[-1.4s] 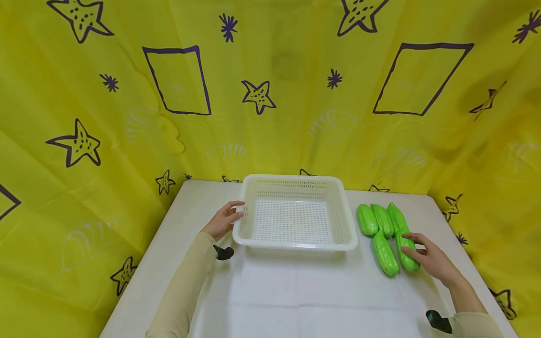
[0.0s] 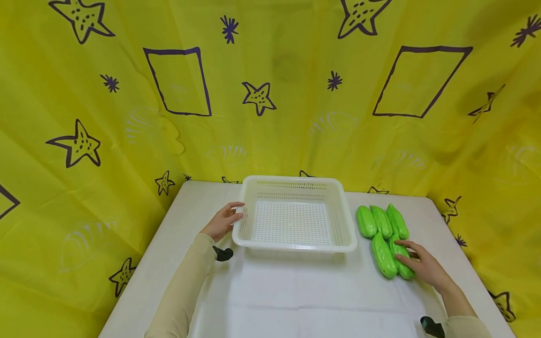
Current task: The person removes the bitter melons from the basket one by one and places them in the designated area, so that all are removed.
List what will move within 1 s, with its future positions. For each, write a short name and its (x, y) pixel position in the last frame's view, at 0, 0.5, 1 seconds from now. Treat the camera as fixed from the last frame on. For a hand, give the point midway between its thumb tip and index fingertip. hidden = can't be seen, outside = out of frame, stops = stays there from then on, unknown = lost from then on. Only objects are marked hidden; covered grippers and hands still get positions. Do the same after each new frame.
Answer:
right hand: (400, 251) (402, 249) (410, 242)

